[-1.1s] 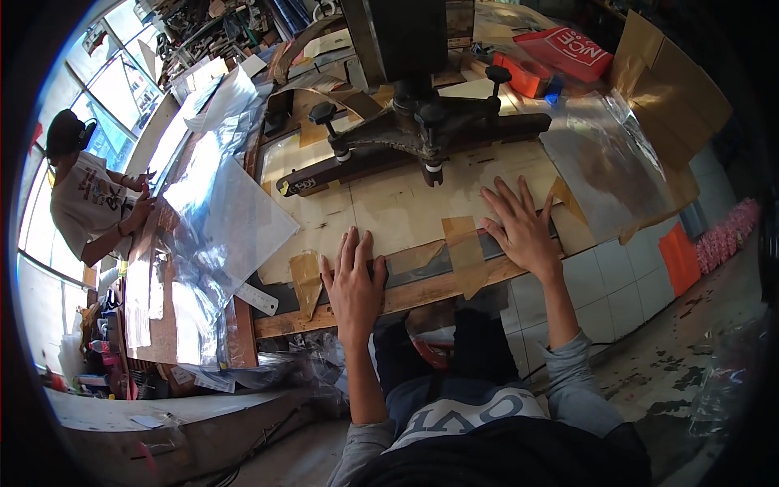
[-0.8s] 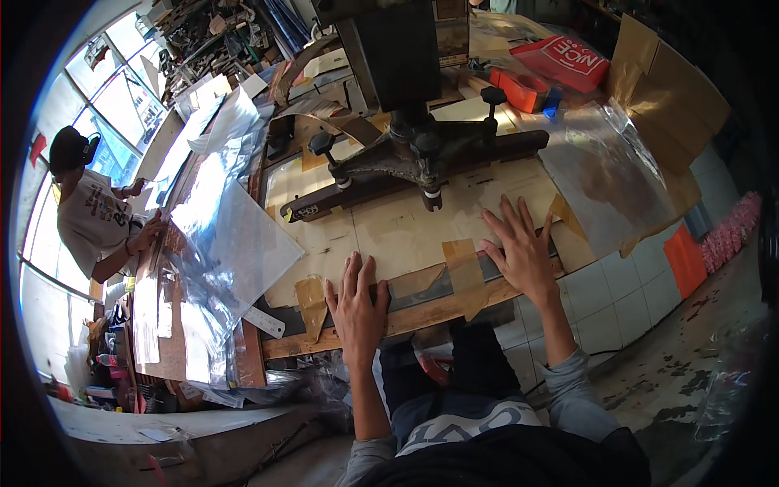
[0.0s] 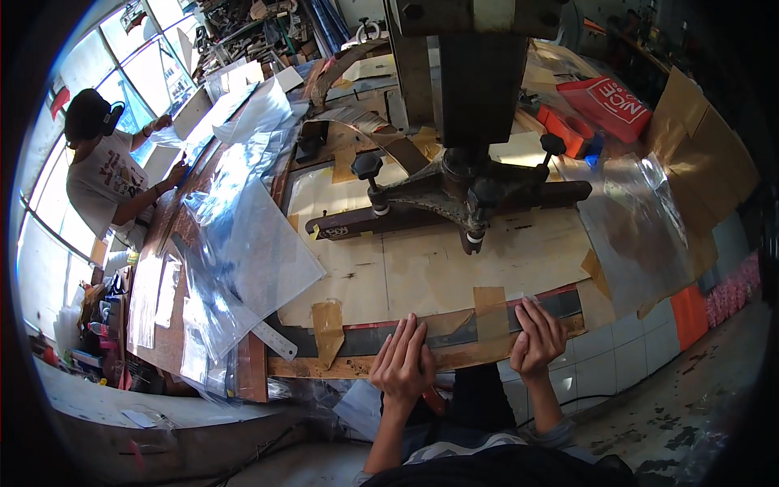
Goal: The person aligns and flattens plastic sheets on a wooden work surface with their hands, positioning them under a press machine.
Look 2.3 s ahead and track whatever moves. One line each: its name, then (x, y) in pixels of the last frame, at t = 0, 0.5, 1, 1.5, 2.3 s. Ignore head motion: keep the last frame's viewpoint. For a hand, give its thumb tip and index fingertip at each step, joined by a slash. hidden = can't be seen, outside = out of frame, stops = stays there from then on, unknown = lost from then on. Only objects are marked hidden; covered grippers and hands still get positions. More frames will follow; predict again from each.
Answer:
left hand: (420, 344)/(421, 324) (419, 347)/(421, 328) (420, 349)/(423, 332) (420, 348)/(423, 331) (388, 386)/(376, 372)
right hand: (523, 332)/(521, 306) (525, 333)/(521, 309) (524, 335)/(522, 311) (523, 334)/(522, 309) (480, 376)/(483, 350)

